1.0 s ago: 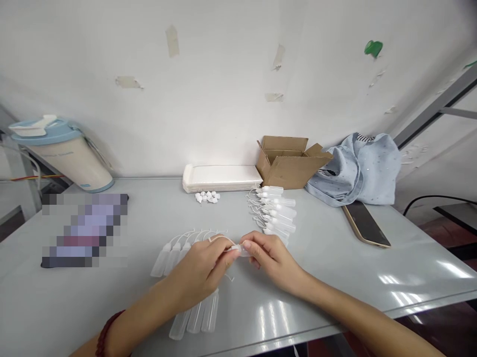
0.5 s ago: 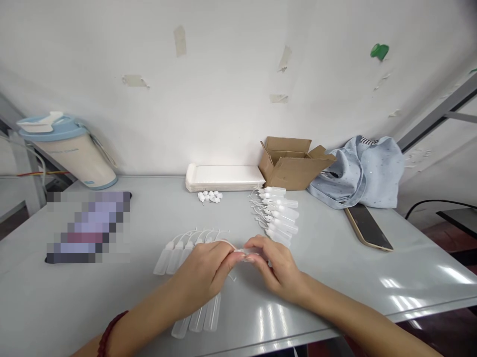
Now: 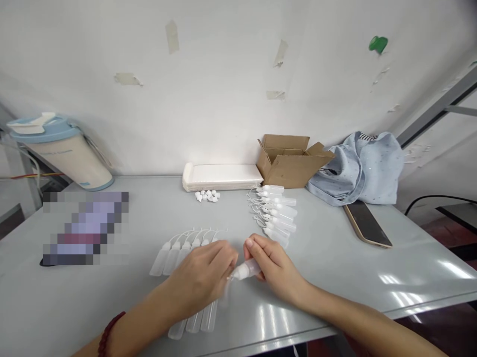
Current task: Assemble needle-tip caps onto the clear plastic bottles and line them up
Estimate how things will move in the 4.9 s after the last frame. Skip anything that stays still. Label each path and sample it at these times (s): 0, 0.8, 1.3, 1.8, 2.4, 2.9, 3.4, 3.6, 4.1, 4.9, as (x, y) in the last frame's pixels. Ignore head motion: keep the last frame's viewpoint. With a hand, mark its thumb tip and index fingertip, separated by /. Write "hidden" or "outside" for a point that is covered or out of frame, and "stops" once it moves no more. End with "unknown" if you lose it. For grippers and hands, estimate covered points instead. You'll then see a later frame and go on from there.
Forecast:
clear plastic bottle with needle-tip cap: (247, 269) (278, 193) stops
clear plastic bottle with tether: (209, 314) (209, 314) (209, 314) (211, 306) (235, 282) (238, 257) (236, 256) (234, 256) stops
white needle-tip cap: hidden (199, 195) (206, 196) (217, 230) (220, 233) (226, 240) (226, 241) (227, 243) (226, 243) (224, 250)
left hand: (229, 257)/(229, 279) (199, 197)/(200, 194) (206, 198)/(206, 203) (212, 228)/(214, 230) (217, 235)/(219, 237) (228, 236)/(228, 243) (226, 233)/(227, 242) (228, 235)/(229, 244) (229, 243)/(227, 243) (229, 241)/(227, 254)
right hand: (246, 240)/(250, 264) (284, 193)/(281, 192) (269, 213)/(264, 215) (220, 320)/(211, 311) (228, 302)/(240, 301) (243, 273)/(239, 278) (247, 276)/(238, 279) (246, 275)/(237, 278) (247, 272)/(239, 274) (239, 262)/(244, 266)

